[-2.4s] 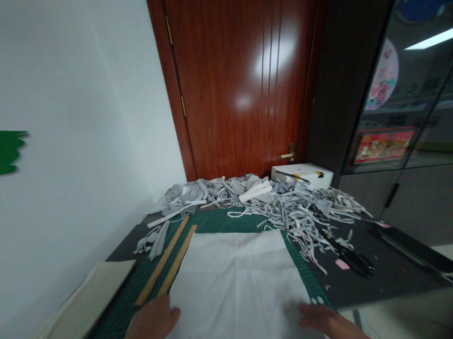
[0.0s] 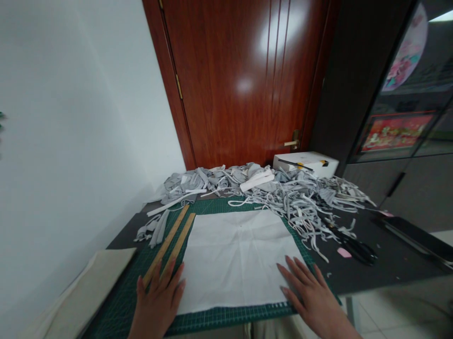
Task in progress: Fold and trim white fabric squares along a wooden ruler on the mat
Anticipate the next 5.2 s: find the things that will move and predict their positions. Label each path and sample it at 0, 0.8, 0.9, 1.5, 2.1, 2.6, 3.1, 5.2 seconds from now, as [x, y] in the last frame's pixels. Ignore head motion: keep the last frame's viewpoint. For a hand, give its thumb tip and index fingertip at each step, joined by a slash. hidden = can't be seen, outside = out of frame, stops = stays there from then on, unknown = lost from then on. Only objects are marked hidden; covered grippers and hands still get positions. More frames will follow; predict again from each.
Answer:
white fabric square: [239, 257] [239, 257] [239, 257] [245, 262] [258, 251] [268, 256] [279, 268] [249, 281]
left hand: [177, 286]/[183, 267] [196, 257]/[186, 252] [194, 262]/[184, 261] [187, 283]/[186, 282] [274, 254]/[279, 242] [279, 241]/[281, 239] [244, 245]/[243, 228] unknown
right hand: [287, 291]/[279, 267] [267, 261]/[261, 244] [273, 268]/[265, 251] [310, 282]/[314, 276] [306, 283]/[300, 270] [295, 273]/[298, 270] [324, 265]/[322, 265] [303, 251]/[300, 248]

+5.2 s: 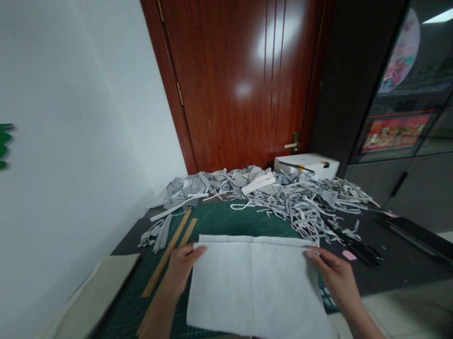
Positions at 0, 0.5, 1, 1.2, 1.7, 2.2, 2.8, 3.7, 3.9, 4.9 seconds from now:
white fabric square: [253, 285] [250, 299] [248, 301] [248, 299] [254, 299] [254, 303] [251, 275] stops
right hand: [307, 254]/[304, 251] [307, 261]/[307, 260] [305, 265]/[302, 261] [304, 263]/[302, 262] [307, 263]/[306, 264] [312, 265]/[310, 266] [282, 236]/[280, 235] [282, 239]/[277, 234] [285, 240]/[277, 230] [278, 286]/[275, 262]

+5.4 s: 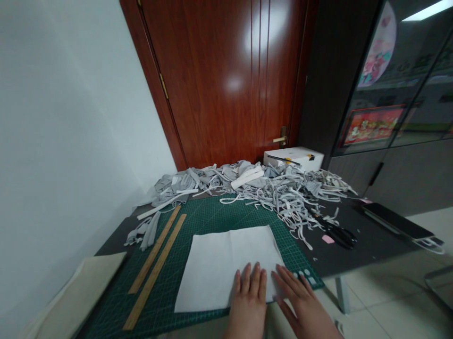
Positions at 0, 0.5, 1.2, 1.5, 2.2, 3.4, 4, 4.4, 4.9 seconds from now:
white fabric square: [231, 266] [231, 266] [231, 267] [245, 231] [240, 258] [238, 259] stops
left hand: [265, 299]/[268, 271] [276, 303]/[271, 279] [265, 269]/[269, 264] [205, 214]/[207, 207] [201, 308]/[203, 337] [210, 235]/[209, 230] [201, 239]/[199, 237] [205, 238]/[202, 243] [200, 238]/[199, 243]

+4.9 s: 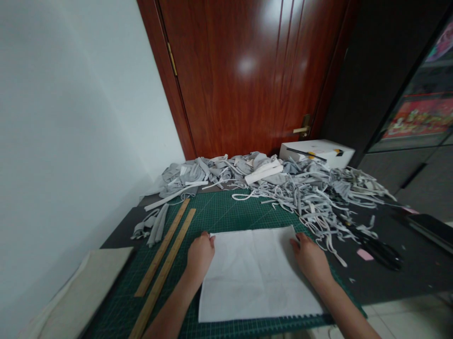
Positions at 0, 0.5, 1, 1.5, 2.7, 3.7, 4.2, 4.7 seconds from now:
left hand: [211, 238]/[209, 242] [209, 239]/[205, 241] [212, 249]/[215, 244] [219, 255]/[212, 241] [227, 269]/[233, 250] [238, 271]/[224, 244] [231, 265]/[220, 244] [245, 285]/[244, 254]
right hand: [294, 240]/[295, 240] [296, 240]/[298, 244] [296, 241]/[298, 243] [298, 241]/[300, 243] [304, 245]/[295, 235] [271, 255]/[271, 237] [286, 253]/[285, 235] [253, 268]/[246, 246]

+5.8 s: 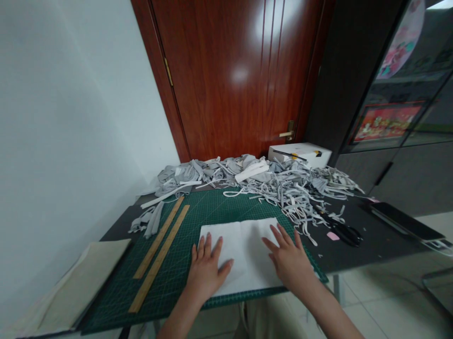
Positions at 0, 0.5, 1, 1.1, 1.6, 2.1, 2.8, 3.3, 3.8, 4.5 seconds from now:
left hand: [229, 262]/[221, 239] [230, 263]/[223, 240] [224, 260]/[221, 241] [225, 263]/[223, 242] [230, 264]/[216, 240] [228, 254]/[222, 240] [229, 244]/[216, 227] [226, 245]/[211, 227] [220, 242]/[213, 227] [228, 260]/[212, 242]

